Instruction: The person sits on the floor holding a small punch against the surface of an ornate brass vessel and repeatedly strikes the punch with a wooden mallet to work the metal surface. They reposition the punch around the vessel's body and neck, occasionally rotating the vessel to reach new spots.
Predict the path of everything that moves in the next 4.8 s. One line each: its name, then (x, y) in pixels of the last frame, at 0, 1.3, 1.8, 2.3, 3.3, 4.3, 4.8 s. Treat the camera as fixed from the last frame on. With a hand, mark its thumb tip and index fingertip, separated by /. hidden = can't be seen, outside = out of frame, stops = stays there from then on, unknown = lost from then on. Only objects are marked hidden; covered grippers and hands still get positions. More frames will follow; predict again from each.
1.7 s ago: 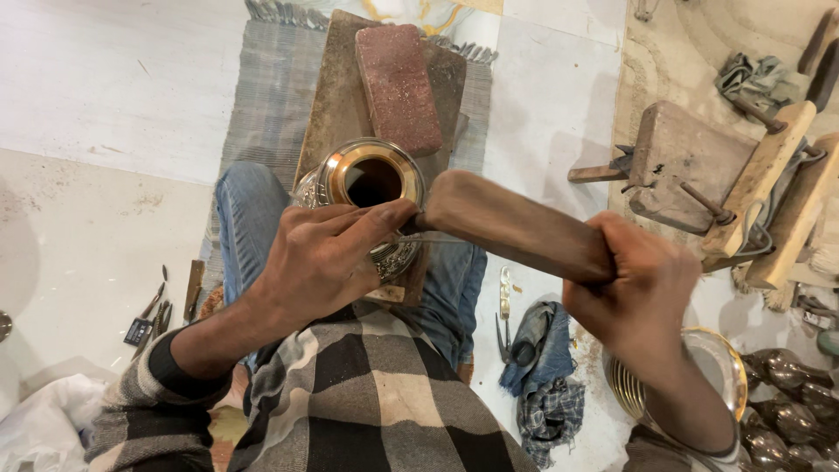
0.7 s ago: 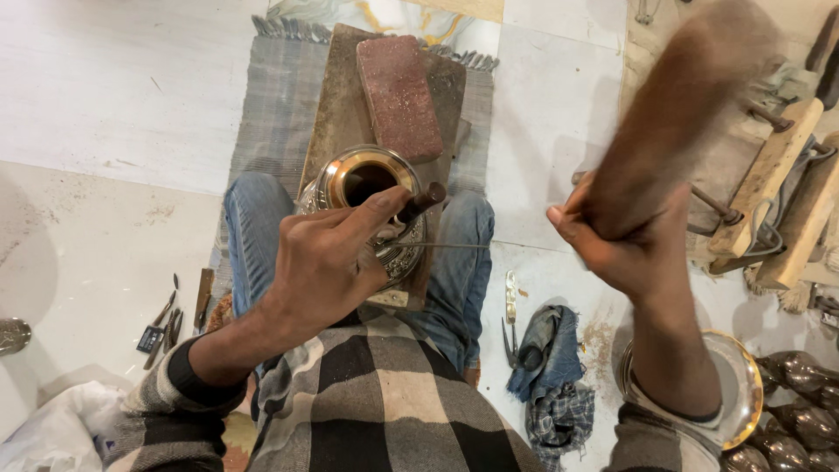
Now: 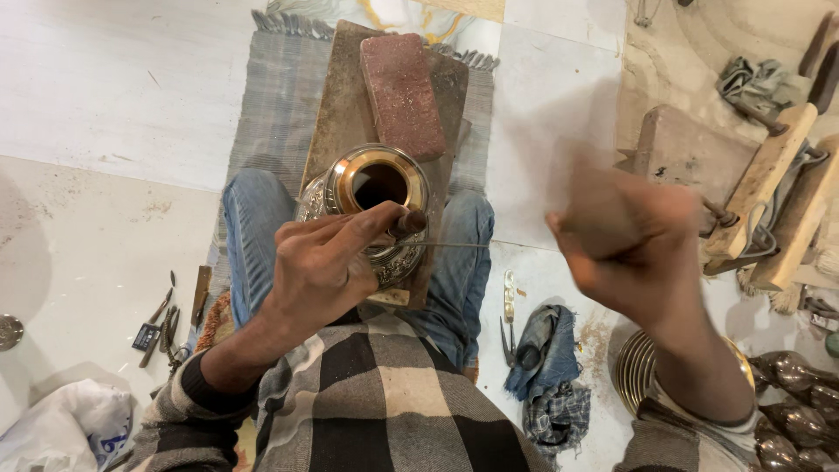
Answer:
wooden mallet stick: (600, 210) (558, 250) (569, 258) (602, 194) (505, 235) (534, 265) (517, 259)
small metal punch: (408, 223) (420, 234) (427, 233) (425, 213) (394, 232) (413, 241) (415, 242)
left hand: (358, 237)/(390, 201) (386, 235)/(407, 213) (369, 236)/(407, 210) (369, 231)/(410, 189) (357, 232)/(394, 202) (368, 244)/(404, 212) (360, 239)/(407, 217)
right hand: (562, 226)/(570, 213) (566, 276)/(570, 261) (560, 279)/(566, 260) (556, 242)/(565, 241) (558, 258)/(561, 232) (558, 292)/(574, 258) (555, 281)/(568, 265)

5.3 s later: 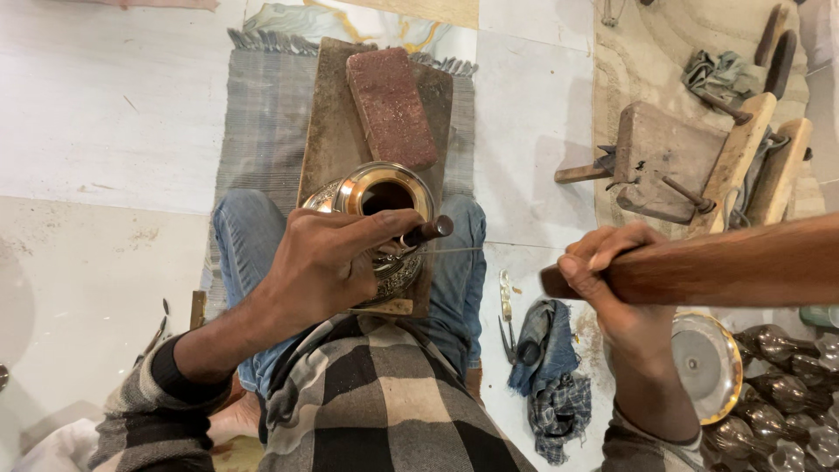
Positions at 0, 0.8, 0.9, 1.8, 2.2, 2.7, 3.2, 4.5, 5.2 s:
wooden mallet stick: (708, 271) (514, 246) (520, 256) (512, 267) (549, 290) (708, 267) (698, 251) (540, 285) (705, 319)
small metal punch: (423, 233) (400, 248) (409, 249) (412, 256) (422, 258) (426, 235) (410, 245) (428, 263) (433, 245)
left hand: (365, 247)/(412, 211) (361, 261)/(400, 226) (361, 258)/(401, 224) (382, 264)/(412, 237) (361, 249)/(415, 235) (366, 241)/(415, 214) (347, 250)/(402, 220) (363, 245)/(424, 239) (371, 233)/(432, 222)
right hand: (563, 264)/(585, 255) (571, 276)/(568, 244) (568, 282)/(568, 252) (555, 298)/(564, 268) (550, 300)/(563, 274) (586, 267)/(601, 261) (562, 259)/(585, 262) (551, 295)/(564, 281) (562, 280)/(582, 280)

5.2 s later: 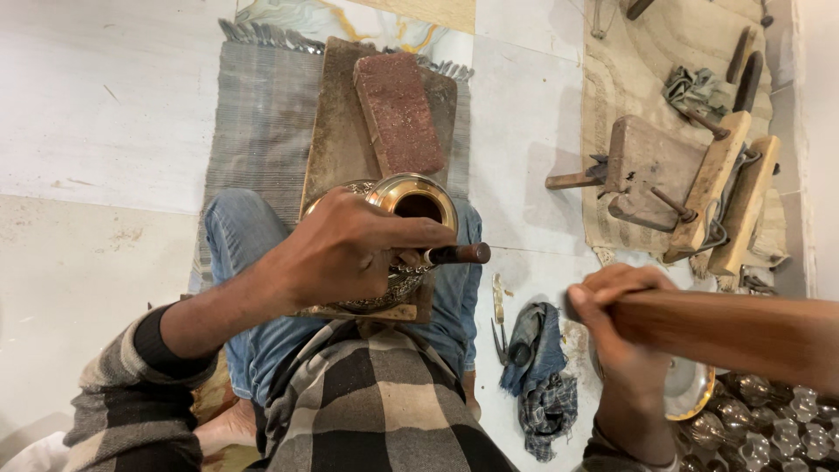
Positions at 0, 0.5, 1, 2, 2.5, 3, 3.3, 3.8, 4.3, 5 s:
wooden mallet stick: (714, 330) (548, 243) (620, 288) (555, 289) (544, 304) (552, 270) (552, 240) (636, 276) (563, 289) (560, 294)
small metal punch: (451, 254) (437, 258) (444, 263) (446, 276) (447, 279) (457, 255) (439, 252) (443, 257) (447, 267) (446, 271)
left hand: (387, 241)/(451, 232) (374, 238)/(434, 232) (387, 252)/(442, 242) (378, 250)/(446, 250) (381, 246)/(444, 252) (397, 239)/(453, 234) (378, 232)/(439, 233) (392, 243)/(442, 234) (389, 244)/(448, 243) (382, 241)/(448, 249)
right hand: (576, 290)/(596, 290) (531, 276)/(543, 269) (584, 284)/(596, 277) (574, 307)/(585, 298) (558, 307)/(570, 310) (576, 290)/(587, 277) (524, 283)/(538, 282) (584, 296)/(585, 274) (587, 298)/(591, 288) (589, 307)/(596, 294)

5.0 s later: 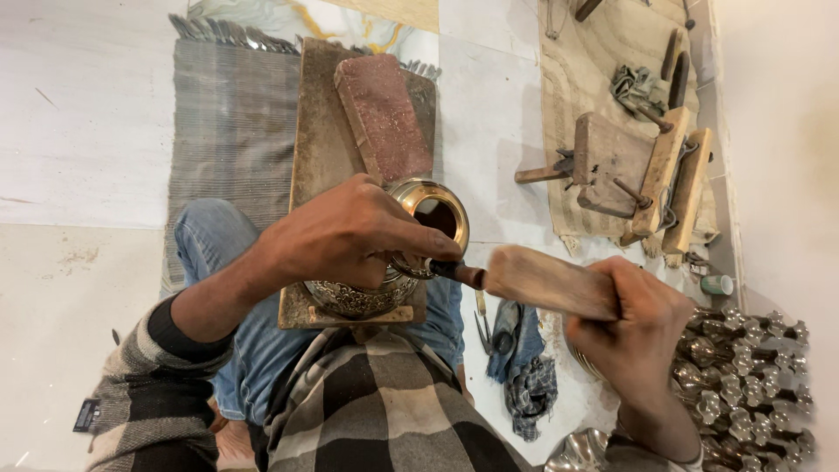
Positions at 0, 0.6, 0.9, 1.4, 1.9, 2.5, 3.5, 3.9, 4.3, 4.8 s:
wooden mallet stick: (552, 283) (587, 291) (554, 268) (532, 238) (589, 276) (640, 306) (555, 311) (557, 305) (700, 349) (541, 268)
small metal punch: (452, 270) (469, 255) (462, 249) (450, 248) (450, 260) (454, 267) (461, 282) (467, 284) (480, 274) (459, 258)
left hand: (384, 244)/(454, 248) (402, 237)/(463, 239) (402, 233)/(467, 229) (395, 229)/(452, 225) (391, 240)/(451, 238) (397, 243)/(458, 249) (400, 249)/(468, 264) (415, 242)/(481, 269) (415, 239)/(481, 258) (397, 234)/(463, 247)
right hand: (580, 293)/(586, 280) (585, 286)/(591, 280) (571, 277)/(576, 289) (529, 269)/(538, 253) (579, 279)/(583, 264) (579, 300)/(585, 277) (576, 305)/(592, 299) (574, 319)/(587, 301) (570, 291)/(586, 296) (541, 297)/(550, 283)

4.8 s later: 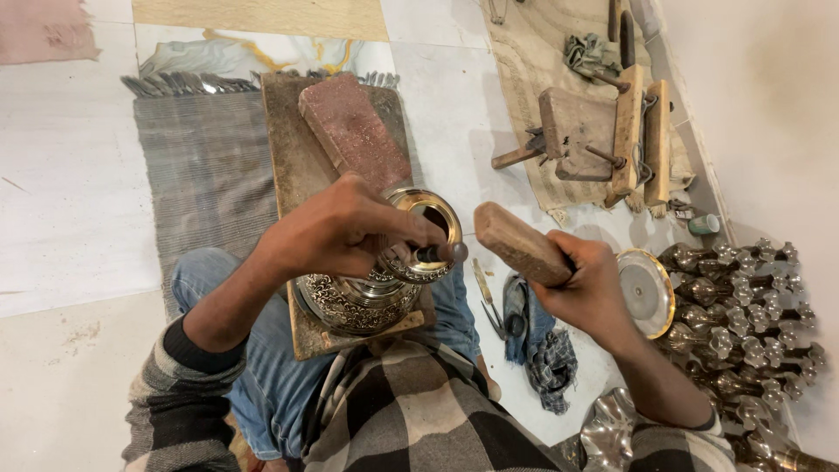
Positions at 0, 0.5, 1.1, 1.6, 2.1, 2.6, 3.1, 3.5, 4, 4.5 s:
wooden mallet stick: (523, 245) (596, 243) (597, 266) (566, 272) (550, 275) (556, 259) (562, 256) (564, 236) (568, 240) (659, 275)
small metal punch: (439, 253) (440, 250) (446, 256) (449, 264) (449, 268) (470, 255) (471, 253) (465, 245) (468, 249) (470, 266)
left hand: (376, 242)/(440, 242) (385, 233)/(440, 238) (393, 235)/(446, 243) (409, 245)/(454, 253) (403, 247)/(458, 258) (413, 234)/(469, 239) (410, 231)/(466, 235) (411, 227)/(459, 229) (414, 239)/(470, 236) (413, 249)/(469, 254)
right hand: (529, 273)/(534, 257) (561, 264)/(567, 243) (571, 276)/(573, 251) (573, 264)/(580, 261) (575, 282)/(583, 267) (566, 265)/(579, 258) (580, 274)/(588, 263) (555, 260)/(563, 253) (599, 258)/(600, 238) (596, 266)/(599, 266)

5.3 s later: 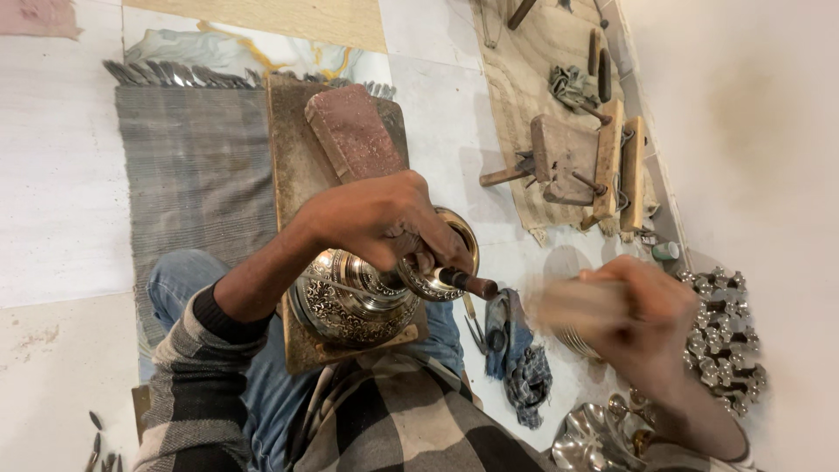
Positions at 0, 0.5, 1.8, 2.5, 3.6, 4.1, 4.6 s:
wooden mallet stick: (581, 303) (579, 290) (512, 290) (482, 264) (482, 224) (472, 247) (435, 261)
small metal punch: (461, 281) (477, 276) (387, 169) (444, 194) (450, 244) (376, 178) (304, 207)
ornate brass vessel: (371, 283) (371, 283) (399, 289) (395, 292) (374, 280) (391, 264) (368, 255)
left hand: (414, 257)/(464, 263) (439, 265)/(478, 273) (400, 202)/(404, 174) (436, 219)/(444, 190) (430, 249)/(444, 231) (372, 218)/(385, 194) (324, 214)/(317, 197)
right hand: (584, 282)/(597, 294) (573, 290)/(580, 283) (467, 309)/(474, 258) (437, 278)/(434, 250) (445, 259)/(425, 223) (441, 275)/(419, 249) (416, 274)/(422, 271)

